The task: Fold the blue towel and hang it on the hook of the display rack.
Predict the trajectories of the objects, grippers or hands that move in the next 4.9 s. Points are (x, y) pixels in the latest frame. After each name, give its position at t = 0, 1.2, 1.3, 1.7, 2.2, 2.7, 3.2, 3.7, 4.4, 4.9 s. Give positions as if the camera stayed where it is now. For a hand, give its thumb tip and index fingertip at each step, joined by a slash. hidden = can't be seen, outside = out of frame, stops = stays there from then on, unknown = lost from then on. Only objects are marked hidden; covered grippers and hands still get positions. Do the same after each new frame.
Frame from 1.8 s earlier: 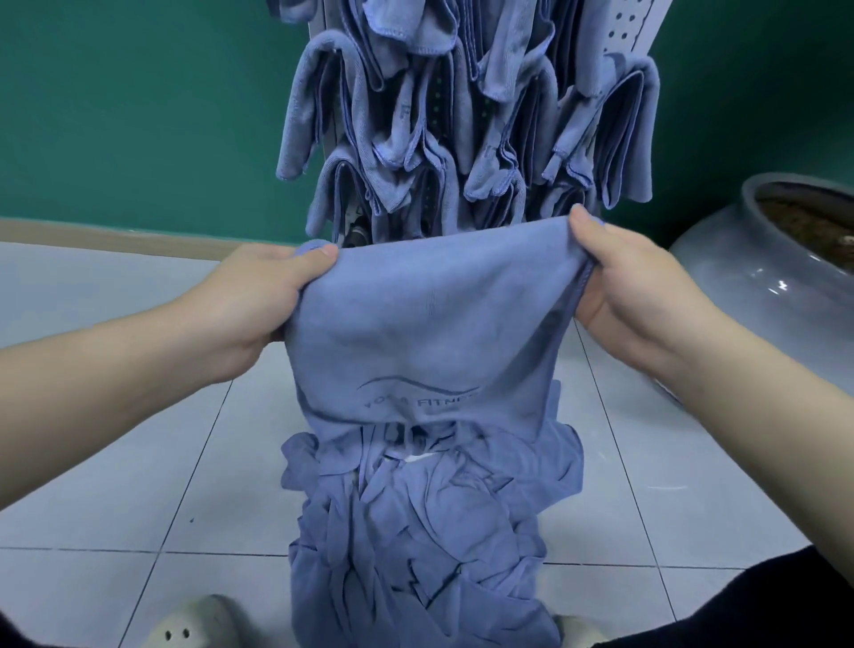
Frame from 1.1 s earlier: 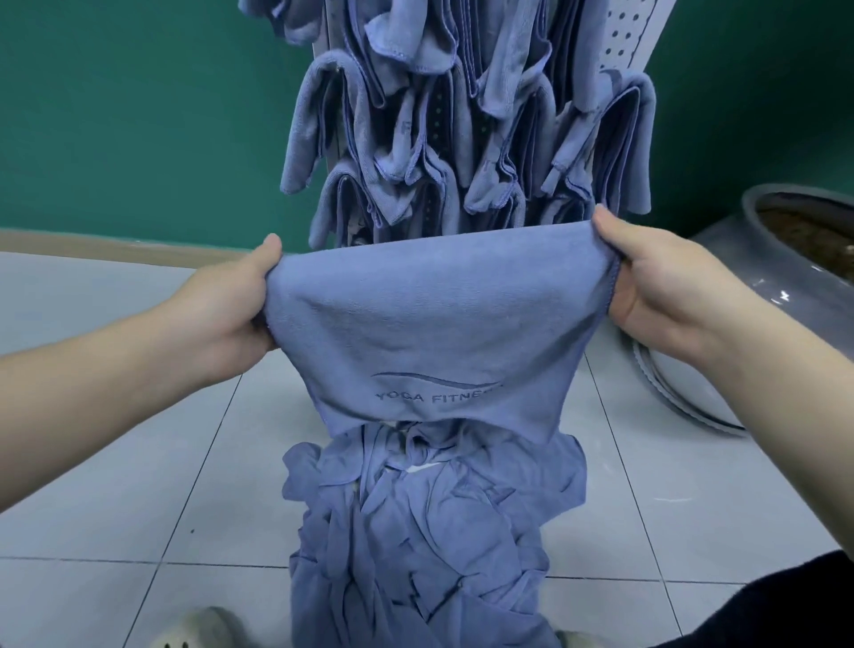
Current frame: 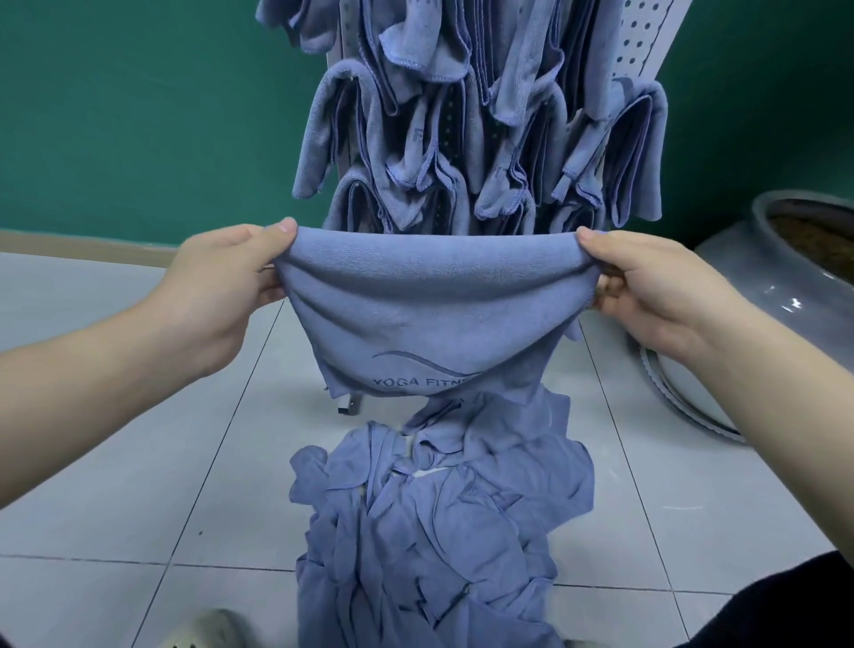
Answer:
blue towel with logo: (435, 311) (453, 351) (457, 361) (445, 412) (467, 391) (456, 380) (475, 376) (439, 327) (461, 373) (410, 367)
left hand: (294, 224)/(302, 247) (387, 278)/(366, 287) (427, 300)/(412, 315) (447, 327)/(447, 329) (461, 326)/(486, 317) (449, 308)/(426, 263) (426, 367)/(411, 354) (396, 252)/(405, 269) (422, 252)/(427, 261) (414, 309)/(375, 312)
right hand: (572, 235)/(577, 247) (525, 282)/(529, 285) (502, 292)/(506, 299) (456, 323)/(450, 336) (481, 304)/(461, 320) (487, 295)/(467, 322) (522, 273)/(513, 299) (544, 258)/(504, 274) (503, 265)/(470, 284) (469, 312)/(439, 332)

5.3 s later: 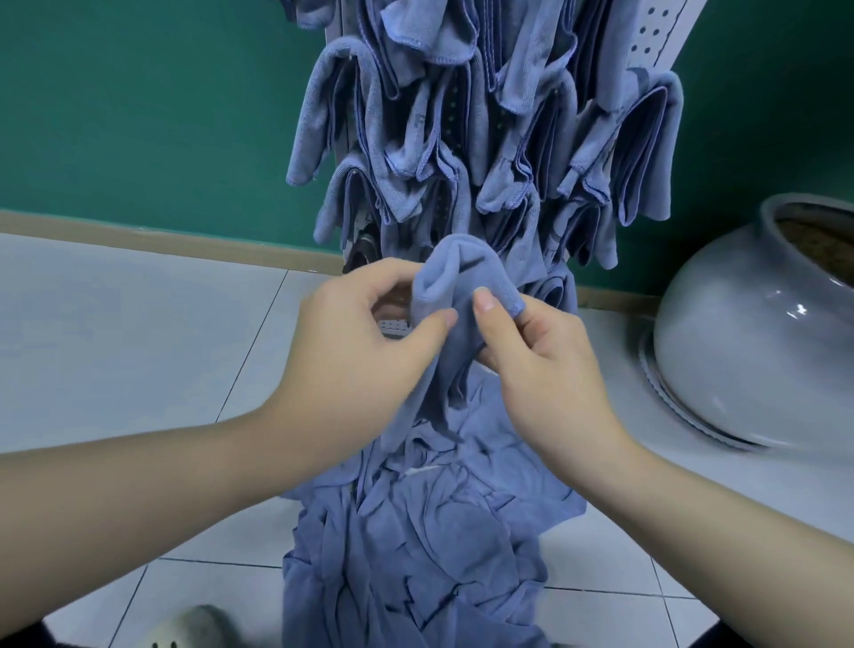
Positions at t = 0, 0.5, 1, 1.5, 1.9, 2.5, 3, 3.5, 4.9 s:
blue towel with logo: (447, 341) (428, 384) (460, 332) (541, 262) (562, 278) (481, 352) (411, 367) (417, 358) (531, 252)
left hand: (449, 315)/(457, 284) (464, 328)/(438, 279) (494, 366)/(492, 353) (469, 418)/(472, 402) (455, 446)/(418, 453) (485, 384)/(493, 359) (440, 337)/(470, 319) (407, 341)/(491, 315) (501, 256)/(527, 219)
right hand: (477, 279)/(474, 336) (443, 325)/(441, 319) (496, 239)/(486, 204) (659, 111)/(630, 102) (709, 124)/(665, 129) (597, 215)/(572, 229) (533, 307)/(518, 230) (477, 331)/(466, 246) (541, 244)/(524, 191)

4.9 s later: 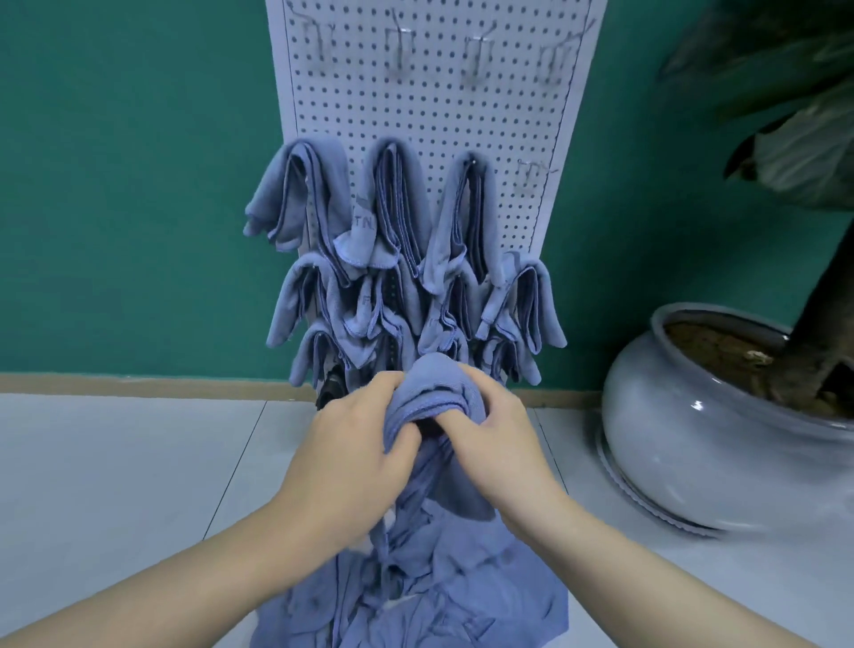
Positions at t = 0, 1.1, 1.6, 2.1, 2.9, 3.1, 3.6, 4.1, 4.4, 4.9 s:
blue towel with logo: (435, 408) (564, 129) (542, 185) (534, 205) (541, 217) stops
blue towel: hidden hidden hidden hidden hidden hidden outside outside outside (417, 587)
left hand: (408, 419)/(425, 390) (537, 113)/(533, 130) (518, 178)/(542, 179) (529, 225)/(542, 239) (409, 368)/(415, 345) (363, 458)/(368, 435) (353, 618)/(352, 622) (359, 647)/(358, 606) (398, 615)/(401, 565) (418, 516)/(410, 507)
right hand: (439, 403)/(422, 370) (604, 124)/(578, 93) (571, 189)/(546, 166) (544, 216)/(529, 211) (488, 342)/(496, 319) (453, 442)/(459, 420) (451, 613)/(450, 592) outside (430, 574)/(434, 579) (421, 435)/(435, 441)

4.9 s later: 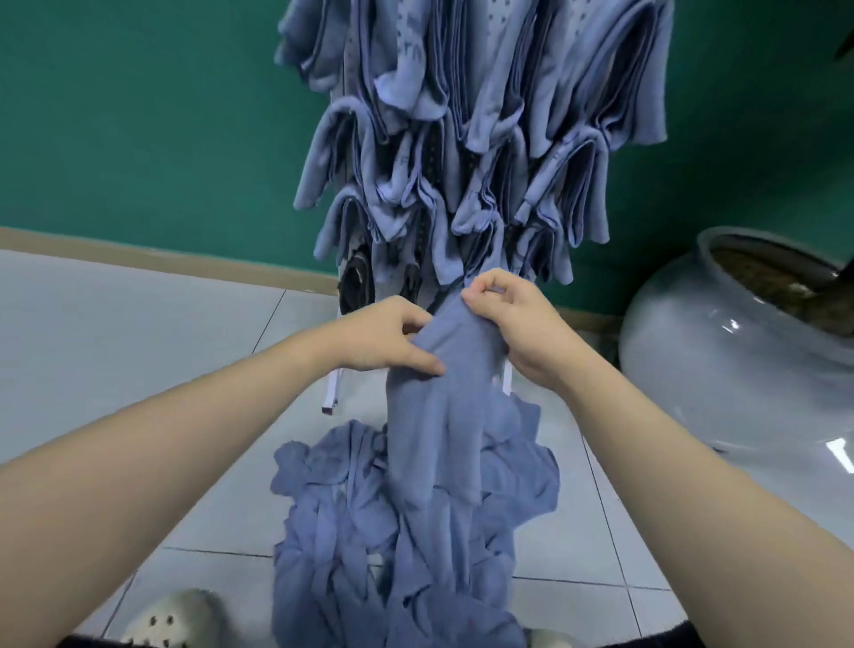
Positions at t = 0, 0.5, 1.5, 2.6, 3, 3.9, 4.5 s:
blue towel: (443, 421) (432, 349) (417, 373) (409, 353) (414, 362) (409, 361) (408, 338)
left hand: (443, 372)/(435, 364) (449, 317)/(404, 288) (378, 416)/(367, 408) (397, 333)/(418, 319) (392, 317)/(403, 310) (326, 278)/(351, 290) (311, 259)/(329, 283)
right hand: (456, 293)/(469, 299) (459, 302)/(475, 312) (475, 348)/(480, 353) (442, 325)/(426, 350) (509, 279)/(477, 281) (499, 305)/(476, 302) (526, 275)/(507, 289)

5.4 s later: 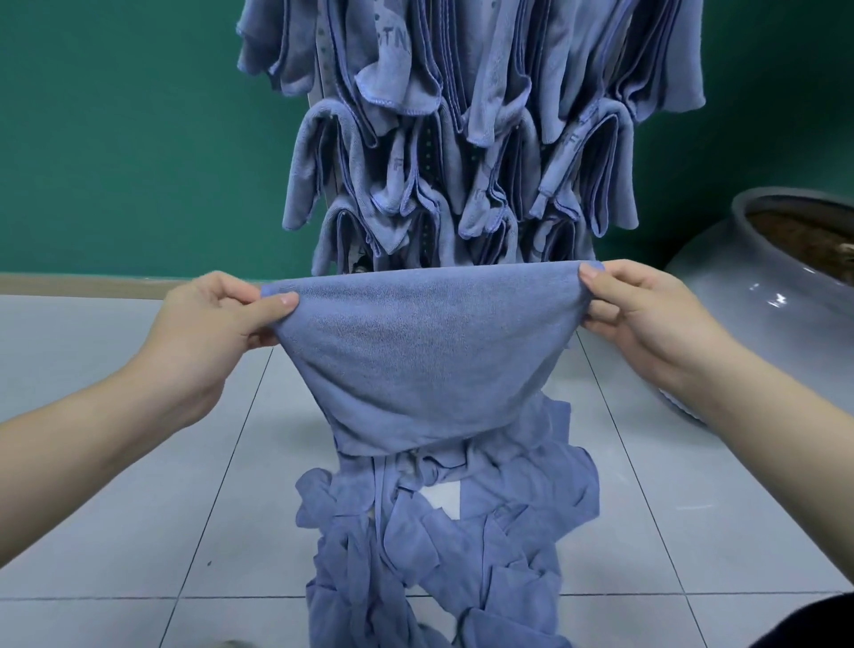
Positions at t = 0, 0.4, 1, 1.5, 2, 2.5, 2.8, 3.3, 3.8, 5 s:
blue towel: (430, 354) (422, 376) (421, 422) (430, 463) (438, 441) (411, 456) (398, 445) (422, 382) (470, 391) (443, 408)
left hand: (288, 298)/(258, 300) (286, 320)/(279, 327) (399, 348)/(384, 367) (424, 383)/(455, 375) (430, 372)/(449, 351) (425, 377)/(386, 401) (431, 381)/(403, 397) (379, 329)/(396, 300) (423, 348)/(451, 329) (423, 357)/(423, 336)
right hand: (580, 270)/(574, 280) (548, 309)/(558, 287) (461, 353)/(464, 362) (451, 381)/(434, 376) (473, 360)/(457, 368) (446, 375)/(428, 376) (449, 370)/(434, 372) (500, 303)/(477, 311) (531, 255)/(511, 286) (476, 319)/(459, 340)

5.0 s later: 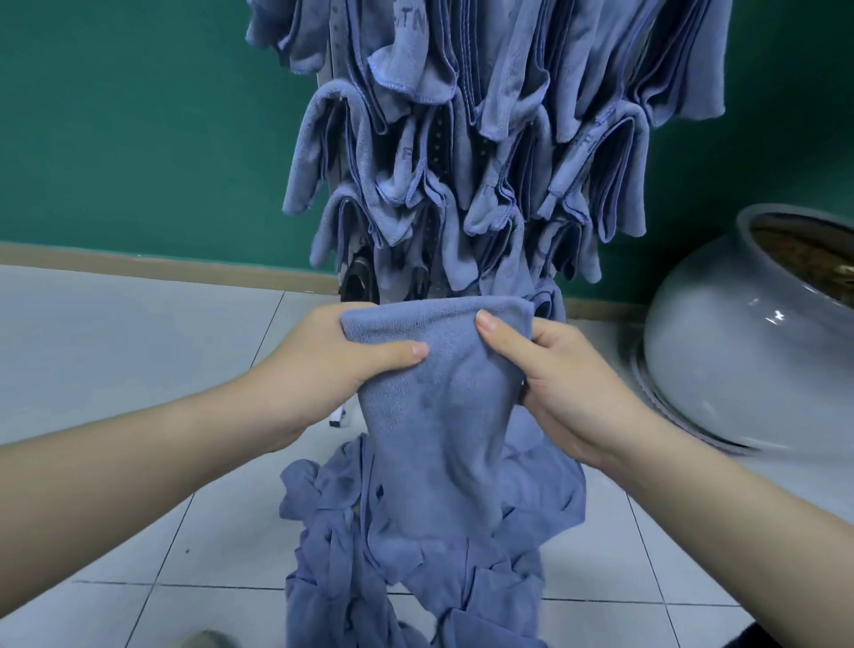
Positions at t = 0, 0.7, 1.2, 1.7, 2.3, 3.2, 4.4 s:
blue towel: (440, 408) (445, 389) (460, 380) (453, 399) (504, 338) (517, 385) (423, 395)
left hand: (423, 354)/(424, 332) (442, 337)/(412, 352) (465, 348)/(464, 322) (479, 366)/(479, 348) (486, 430)/(496, 414) (492, 474)/(518, 417) (402, 371)/(440, 346)
right hand: (481, 317)/(460, 339) (471, 333)/(465, 365) (483, 317)/(477, 361) (477, 317)/(463, 295) (605, 185)/(573, 183) (584, 223)/(559, 230) (486, 348)/(450, 289)

